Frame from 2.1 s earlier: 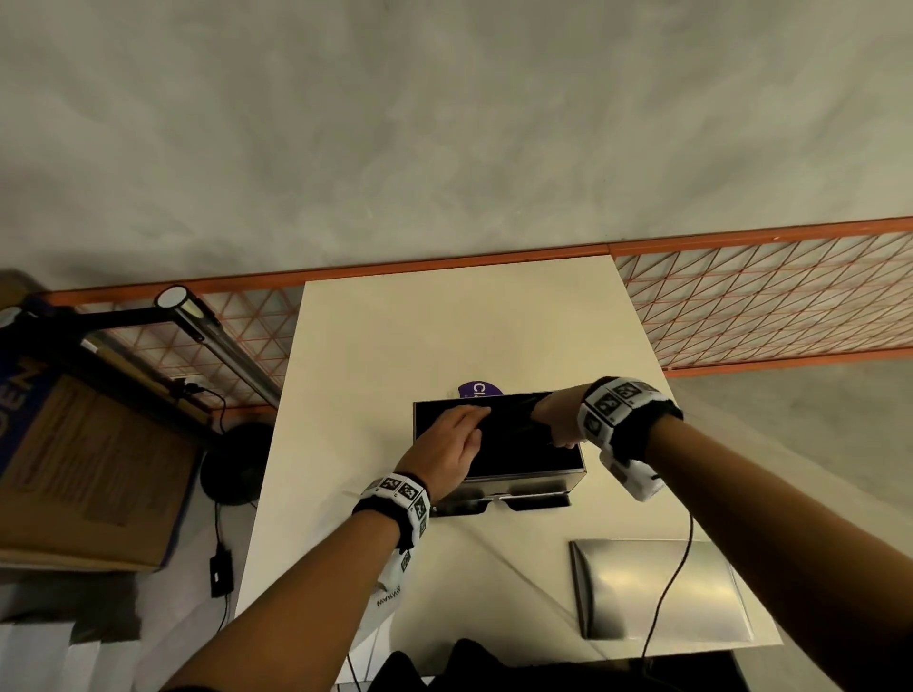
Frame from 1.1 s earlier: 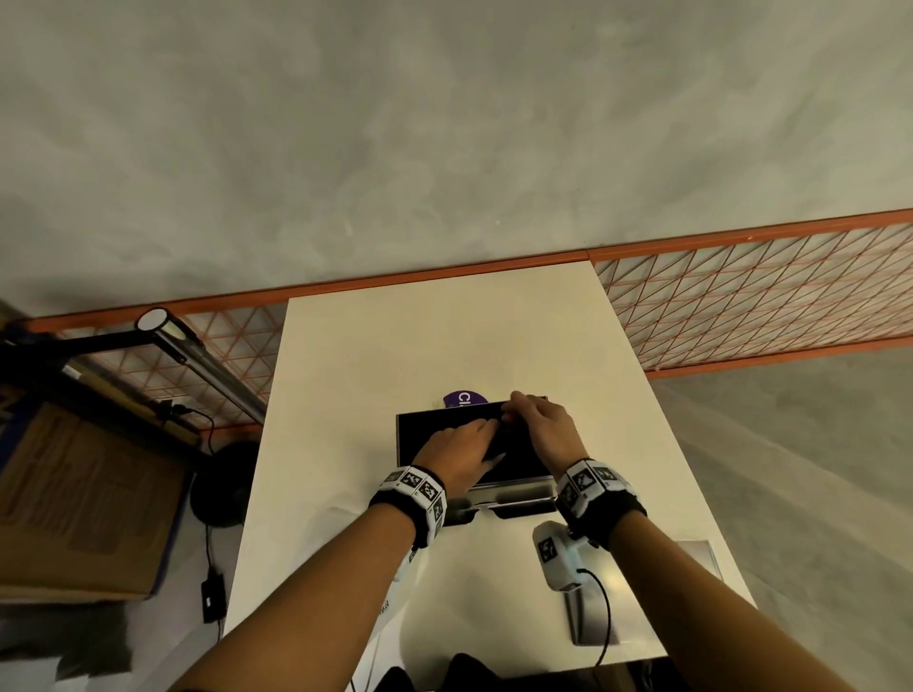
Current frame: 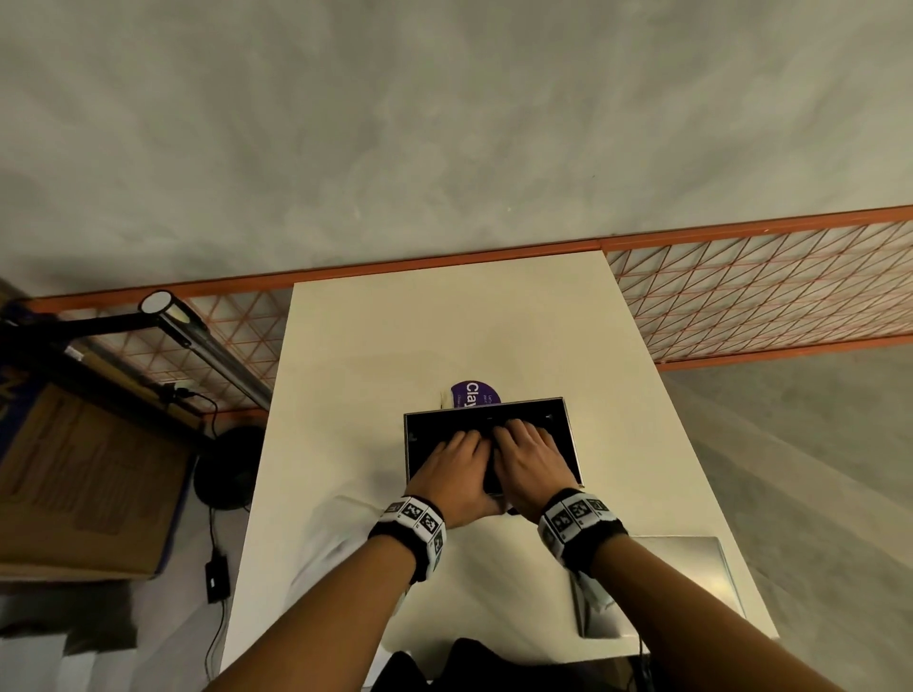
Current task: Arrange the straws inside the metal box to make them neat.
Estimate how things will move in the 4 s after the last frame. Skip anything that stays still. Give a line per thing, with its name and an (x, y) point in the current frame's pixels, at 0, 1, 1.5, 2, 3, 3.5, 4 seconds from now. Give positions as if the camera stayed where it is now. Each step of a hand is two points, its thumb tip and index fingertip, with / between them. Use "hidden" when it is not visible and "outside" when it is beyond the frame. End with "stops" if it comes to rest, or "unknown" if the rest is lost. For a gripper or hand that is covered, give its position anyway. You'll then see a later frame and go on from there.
bunch of black straws: (491, 447) (493, 467) stops
left hand: (510, 502)/(491, 449) (521, 519)/(488, 443) (523, 515)/(486, 451) (519, 517)/(487, 457) (509, 501)/(481, 441) (513, 515)/(487, 458) (501, 525)/(484, 470)
right hand: (497, 459)/(499, 449) (495, 462)/(492, 449) (477, 453)/(472, 432) (480, 449)/(479, 438) (500, 464)/(502, 443) (496, 459)/(513, 461) (489, 518)/(508, 472)

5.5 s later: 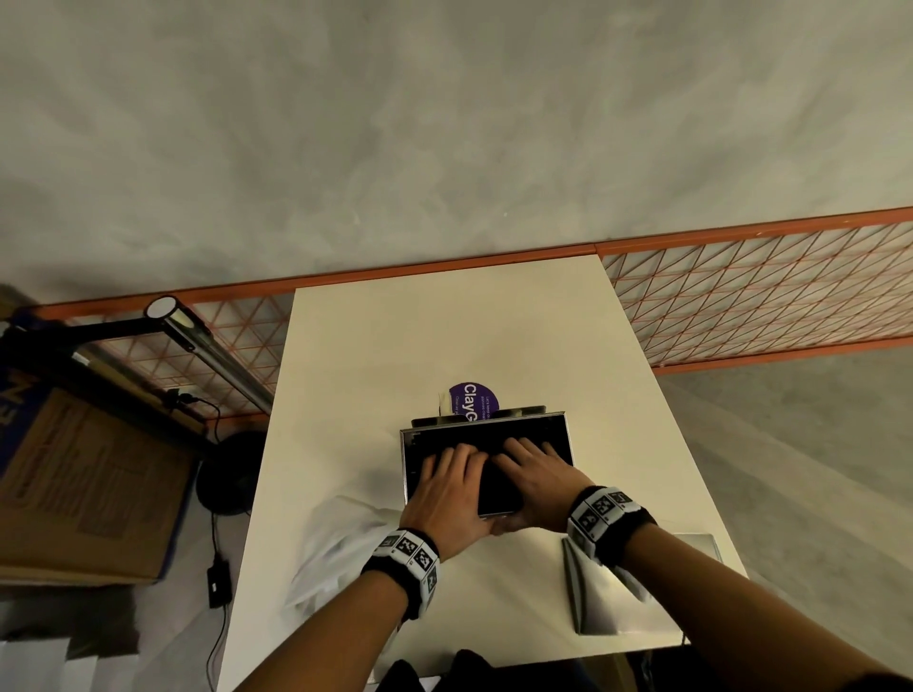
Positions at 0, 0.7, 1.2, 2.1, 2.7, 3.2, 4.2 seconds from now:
left hand: (507, 520)/(484, 462) (505, 507)/(489, 459) (497, 512)/(480, 476) (493, 513)/(486, 482) (492, 516)/(483, 485) (488, 516)/(478, 485) (490, 523)/(476, 485)
right hand: (490, 524)/(494, 464) (493, 522)/(494, 490) (503, 514)/(490, 477) (507, 510)/(486, 474) (512, 515)/(485, 478) (510, 517)/(484, 477) (494, 527)/(482, 500)

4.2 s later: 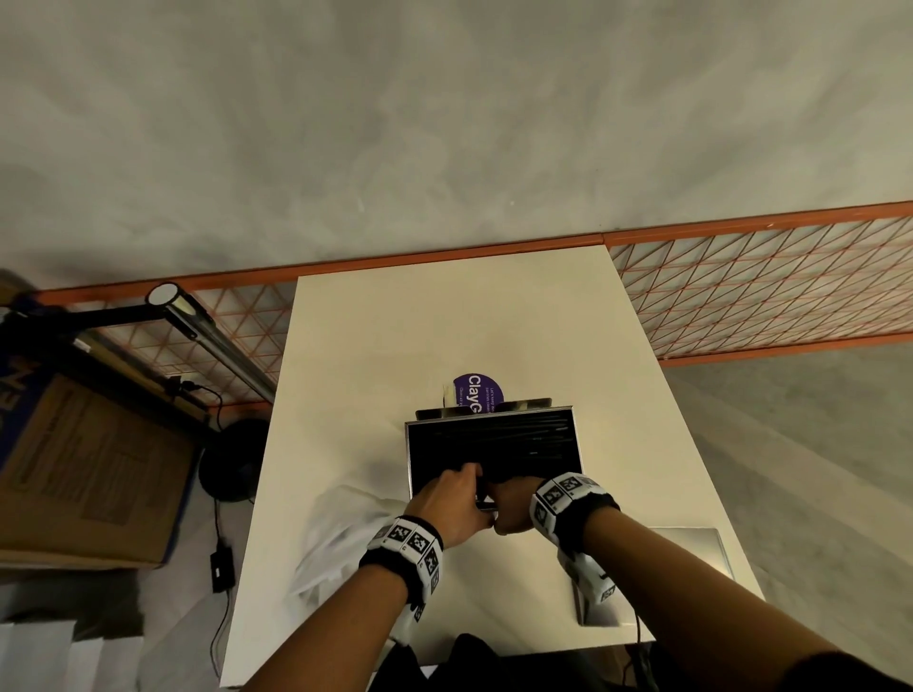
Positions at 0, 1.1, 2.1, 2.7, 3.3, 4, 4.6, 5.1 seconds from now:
open rectangular metal box: (492, 457) (491, 450) (490, 439) (493, 442) (501, 430) (485, 432) stops
bunch of black straws: (492, 455) (491, 443) (490, 428) (491, 428) (501, 419) (485, 423) stops
left hand: (495, 515)/(481, 478) (494, 499)/(472, 485) (505, 477)/(483, 414) (424, 413)/(404, 408) (421, 428)/(416, 421) (404, 441)/(402, 426) (403, 451)/(397, 423) (405, 453)/(396, 423)
right hand: (499, 519)/(486, 492) (499, 506)/(495, 497) (490, 443)/(488, 426) (564, 408)/(573, 401) (588, 432)/(587, 421) (568, 422)/(569, 420) (511, 404)/(534, 399) (516, 399)/(531, 402)

